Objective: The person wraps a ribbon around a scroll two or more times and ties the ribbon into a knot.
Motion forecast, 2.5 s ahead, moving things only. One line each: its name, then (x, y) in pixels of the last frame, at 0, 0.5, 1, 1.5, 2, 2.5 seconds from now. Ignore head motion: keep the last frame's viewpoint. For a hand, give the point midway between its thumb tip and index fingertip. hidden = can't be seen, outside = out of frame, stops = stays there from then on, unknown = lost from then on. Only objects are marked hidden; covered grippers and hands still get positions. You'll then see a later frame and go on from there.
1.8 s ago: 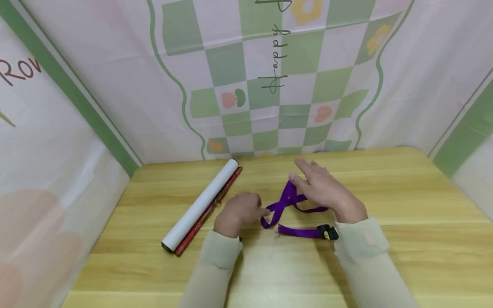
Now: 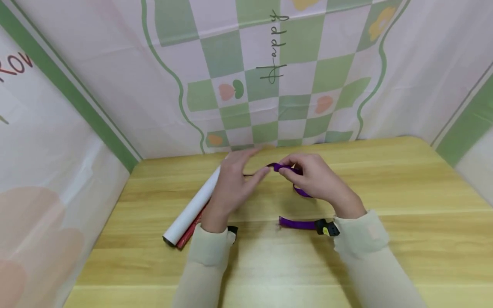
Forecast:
purple satin ribbon: (277, 167) (277, 174) (273, 169) (271, 157) (270, 146) (268, 154)
left hand: (274, 159) (287, 172) (278, 170) (258, 158) (235, 148) (223, 144)
right hand: (289, 171) (285, 176) (286, 172) (303, 157) (319, 147) (314, 160)

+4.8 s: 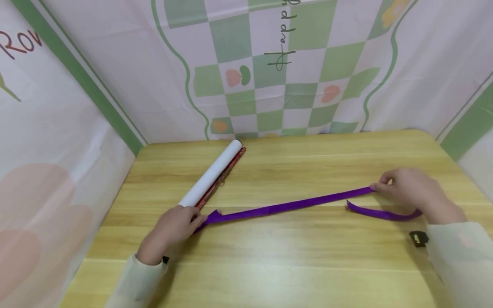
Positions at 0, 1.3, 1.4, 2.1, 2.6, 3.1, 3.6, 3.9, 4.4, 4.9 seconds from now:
white rolled scroll with red edge: (207, 184) (208, 181) (208, 181) (223, 171) (269, 202) (280, 215) (281, 214) (285, 213) stops
left hand: (212, 222) (210, 205) (209, 205) (200, 182) (250, 177) (275, 177) (288, 190) (292, 192) (291, 196) (259, 210)
right hand: (386, 189) (381, 188) (382, 188) (371, 181) (309, 205) (296, 227) (295, 228) (300, 223) (296, 226) (340, 199)

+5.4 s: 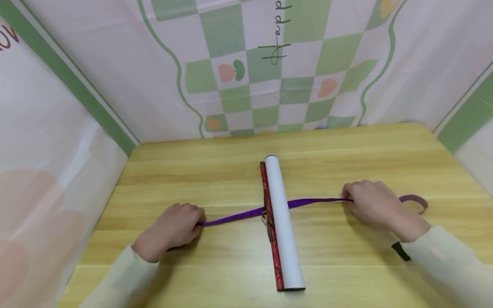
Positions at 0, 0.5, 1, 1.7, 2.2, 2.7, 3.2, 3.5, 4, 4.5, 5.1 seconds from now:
purple satin ribbon: (294, 204) (299, 207) hidden (300, 204) (324, 213) (309, 195) (282, 197) (279, 197) (283, 199) (278, 198) (278, 199)
left hand: (211, 226) (217, 208) (291, 184) (343, 171) (341, 222) (313, 158) (221, 127) (180, 139) (220, 176) (257, 187) (283, 188)
right hand: (354, 201) (350, 207) (329, 244) (341, 262) (344, 225) (354, 219) (345, 214) (344, 212) (363, 200) (350, 207) (298, 214)

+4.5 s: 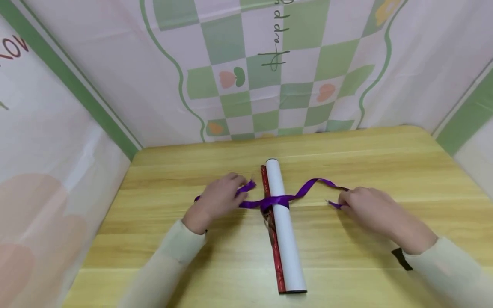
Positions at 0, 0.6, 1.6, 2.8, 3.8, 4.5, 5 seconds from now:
left hand: (258, 190) (283, 190) (279, 202) (275, 172) (241, 165) (232, 181) (279, 217)
right hand: (349, 209) (298, 217) (292, 206) (291, 189) (332, 144) (336, 171) (309, 207)

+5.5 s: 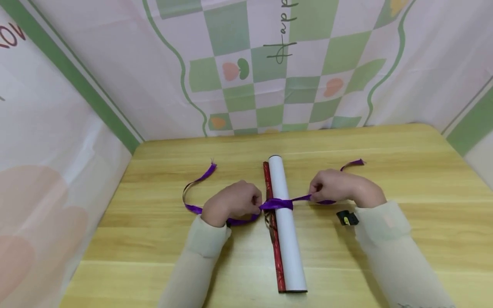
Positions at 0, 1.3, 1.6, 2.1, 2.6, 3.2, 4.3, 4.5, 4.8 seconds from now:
left hand: (267, 210) (269, 213) (266, 212) (281, 214) (278, 212) (276, 211) (265, 211) (264, 211) (271, 204)
right hand: (322, 201) (320, 204) (331, 203) (299, 204) (304, 209) (308, 208) (318, 203) (323, 209) (315, 207)

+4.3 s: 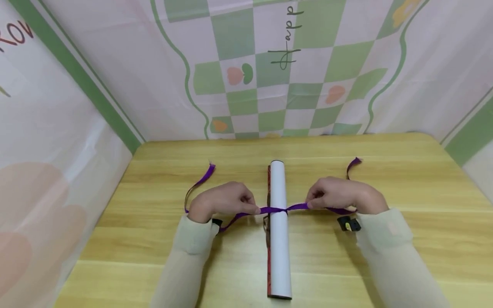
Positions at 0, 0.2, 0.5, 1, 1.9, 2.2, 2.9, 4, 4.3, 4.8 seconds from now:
purple satin ribbon: (279, 210) (279, 210) (278, 210) (277, 211) (278, 199) (278, 198) (280, 195) (277, 199) stops
left hand: (266, 215) (265, 214) (272, 208) (264, 221) (286, 166) (284, 150) (286, 150) (275, 158) (279, 160) (280, 163)
right hand: (318, 208) (324, 214) (315, 212) (319, 201) (302, 164) (303, 153) (304, 148) (304, 158) (297, 159) (291, 166)

